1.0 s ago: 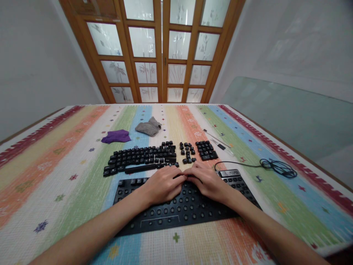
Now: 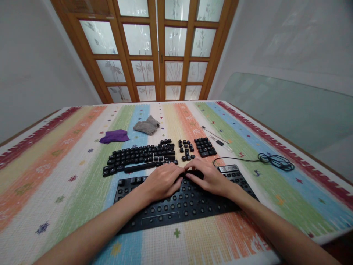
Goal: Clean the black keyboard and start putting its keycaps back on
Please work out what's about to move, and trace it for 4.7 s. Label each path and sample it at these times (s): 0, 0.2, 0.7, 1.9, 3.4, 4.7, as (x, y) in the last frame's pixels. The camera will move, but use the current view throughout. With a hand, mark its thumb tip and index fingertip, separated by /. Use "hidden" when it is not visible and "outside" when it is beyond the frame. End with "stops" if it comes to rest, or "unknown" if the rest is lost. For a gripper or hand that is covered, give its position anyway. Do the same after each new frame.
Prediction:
right hand: (189, 174)/(186, 172) (189, 174)/(187, 170) (187, 172)/(187, 169) (187, 174)/(186, 173) (189, 174)/(187, 177) (162, 141)/(162, 144)

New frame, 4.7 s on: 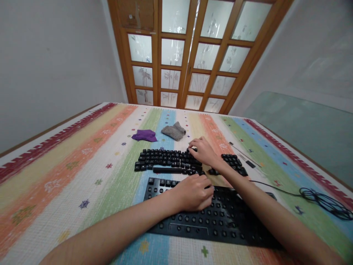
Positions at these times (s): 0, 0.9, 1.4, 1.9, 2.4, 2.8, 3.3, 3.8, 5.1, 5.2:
black keycap: (189, 149) (188, 149) (193, 148) (220, 186) (224, 187) (225, 188) (225, 188) (219, 188) hidden hidden
left hand: (211, 197)/(210, 192) (211, 197)/(210, 193) (212, 196)/(210, 193) (212, 196)/(212, 193) (212, 196)/(219, 190) (212, 197)/(219, 191) (211, 197)/(217, 192) (210, 197)/(213, 194) (213, 202)/(221, 193) (213, 202)/(221, 194)
right hand: (190, 149)/(188, 151) (190, 149)/(186, 150) (195, 149)/(192, 147) (221, 187)/(218, 183) (222, 187)/(219, 186) (225, 190)/(219, 187) (225, 191)/(219, 190) (224, 197)/(214, 189) (196, 148)/(192, 149) (195, 148)/(192, 149)

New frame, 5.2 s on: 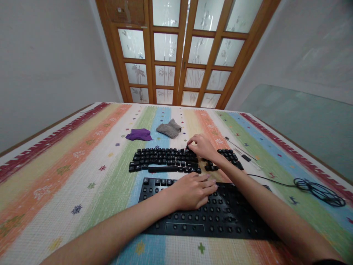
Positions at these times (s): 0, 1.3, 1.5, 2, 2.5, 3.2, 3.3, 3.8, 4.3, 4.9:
black keycap: (188, 146) (192, 144) (204, 156) (221, 178) (222, 182) (222, 183) stops
left hand: (209, 198)/(217, 189) (217, 212)/(221, 187) (216, 211)/(221, 188) (211, 204)/(218, 189) stops
right hand: (191, 145)/(188, 146) (194, 147)/(192, 141) (206, 158)/(206, 152) (223, 180)/(222, 176) (224, 184)/(221, 181) (225, 186)/(220, 183) (224, 186)/(220, 184) stops

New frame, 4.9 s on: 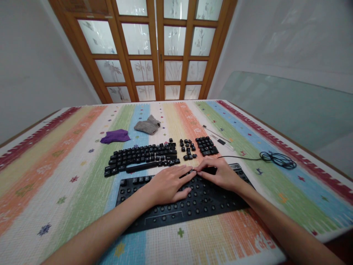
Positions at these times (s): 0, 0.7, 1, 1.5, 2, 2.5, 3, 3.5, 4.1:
right hand: (199, 172)/(197, 173) (199, 172)/(198, 173) (199, 172)/(198, 173) (199, 172)/(198, 173) (199, 172)/(198, 173) (198, 172)/(198, 173) (194, 159)/(193, 162) (176, 141)/(173, 142) (174, 140)/(170, 142)

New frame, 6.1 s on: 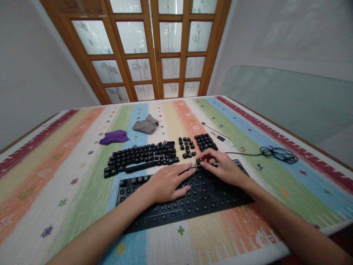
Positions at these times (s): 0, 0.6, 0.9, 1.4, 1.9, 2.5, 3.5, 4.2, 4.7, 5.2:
black keycap: (199, 161) (200, 168) (200, 169) (199, 169) (199, 169) (199, 169) (198, 168) hidden hidden hidden
right hand: (201, 163)/(198, 161) (204, 170)/(203, 172) (204, 170)/(203, 172) (203, 170)/(198, 169) (204, 171)/(198, 170) (203, 171)/(198, 171) (203, 171)/(200, 173) stops

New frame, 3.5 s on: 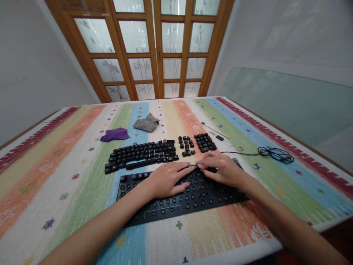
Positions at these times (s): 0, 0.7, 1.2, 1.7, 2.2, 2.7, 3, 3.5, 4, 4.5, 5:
black keycap: (115, 151) (115, 151) (115, 151) (116, 151) (107, 158) (121, 186) stops
left hand: (189, 185)/(194, 170) (157, 162)/(161, 154) (115, 151)/(115, 151) (118, 151)/(114, 153) (107, 162)/(103, 160) (118, 189)/(119, 188) (119, 188)/(122, 188) stops

